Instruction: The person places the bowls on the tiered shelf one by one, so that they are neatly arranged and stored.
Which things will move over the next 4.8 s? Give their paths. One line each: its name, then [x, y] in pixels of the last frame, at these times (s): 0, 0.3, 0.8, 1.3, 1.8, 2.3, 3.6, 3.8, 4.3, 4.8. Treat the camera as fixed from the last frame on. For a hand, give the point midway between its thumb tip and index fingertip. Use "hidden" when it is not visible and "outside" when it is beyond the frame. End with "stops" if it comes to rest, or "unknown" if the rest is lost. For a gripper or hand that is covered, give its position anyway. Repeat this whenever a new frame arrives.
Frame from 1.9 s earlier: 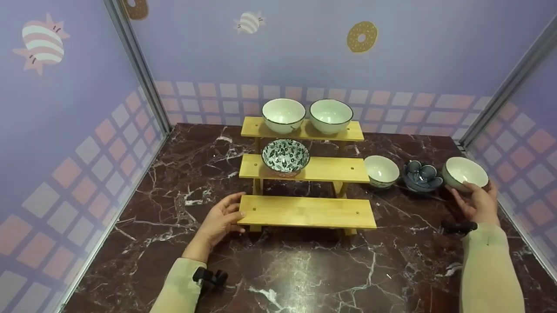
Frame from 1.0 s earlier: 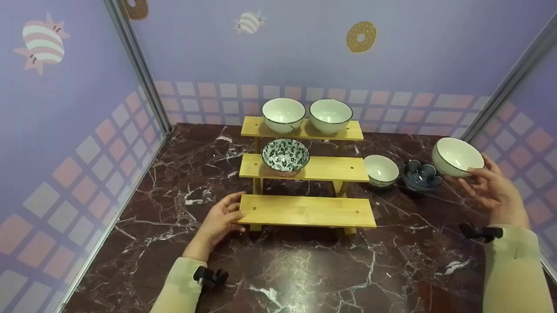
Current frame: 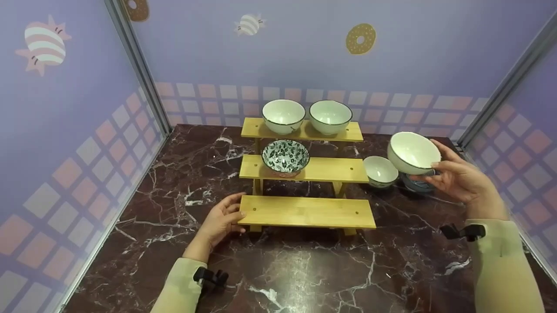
large white bowl with dark rim: [413, 153] [393, 154] [360, 154] [339, 158] [333, 157] stops
right hand: [426, 149] [404, 148] [372, 147] [351, 149] [345, 150] [345, 149] [394, 156] [407, 157] [435, 165] [440, 176]

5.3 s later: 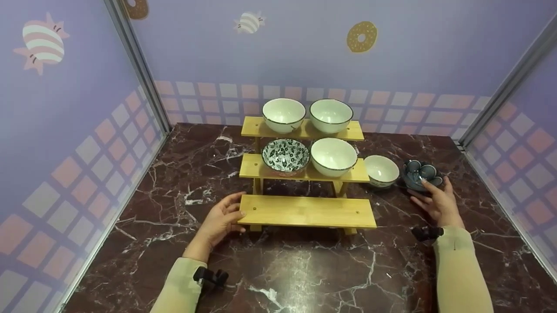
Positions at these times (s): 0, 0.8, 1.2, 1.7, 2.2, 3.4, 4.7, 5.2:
dark blue flower-shaped bowl: [422, 177] [423, 177] [424, 178] [430, 178] [431, 177] [391, 195] [310, 205] [289, 204]
right hand: [429, 175] [428, 176] [431, 177] [441, 176] [442, 172] [404, 187] [320, 193] [299, 193]

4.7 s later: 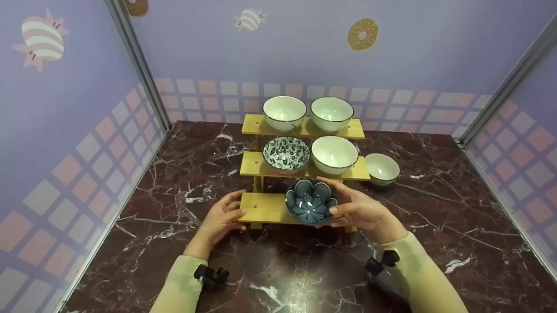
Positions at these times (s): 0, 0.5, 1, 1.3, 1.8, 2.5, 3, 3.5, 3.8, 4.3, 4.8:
dark blue flower-shaped bowl: [311, 203] [289, 202] stops
right hand: [321, 191] [300, 191] [297, 190] [299, 191] [316, 194] [371, 182] [397, 167] [400, 168] [397, 168] [388, 168] [388, 169]

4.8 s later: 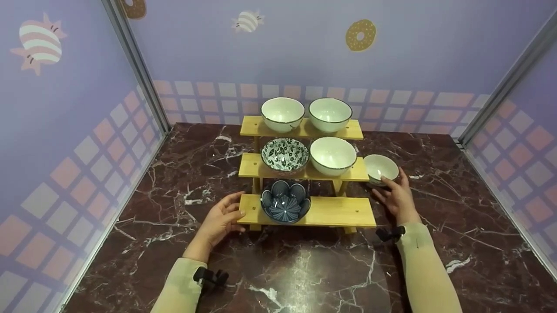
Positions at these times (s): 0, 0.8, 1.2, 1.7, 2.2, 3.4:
small white bowl with dark rim: [381, 170] [388, 166] [395, 164] [398, 167] [386, 179] [336, 200]
right hand: [387, 169] [397, 165] [405, 161] [410, 164] [399, 173] [347, 191]

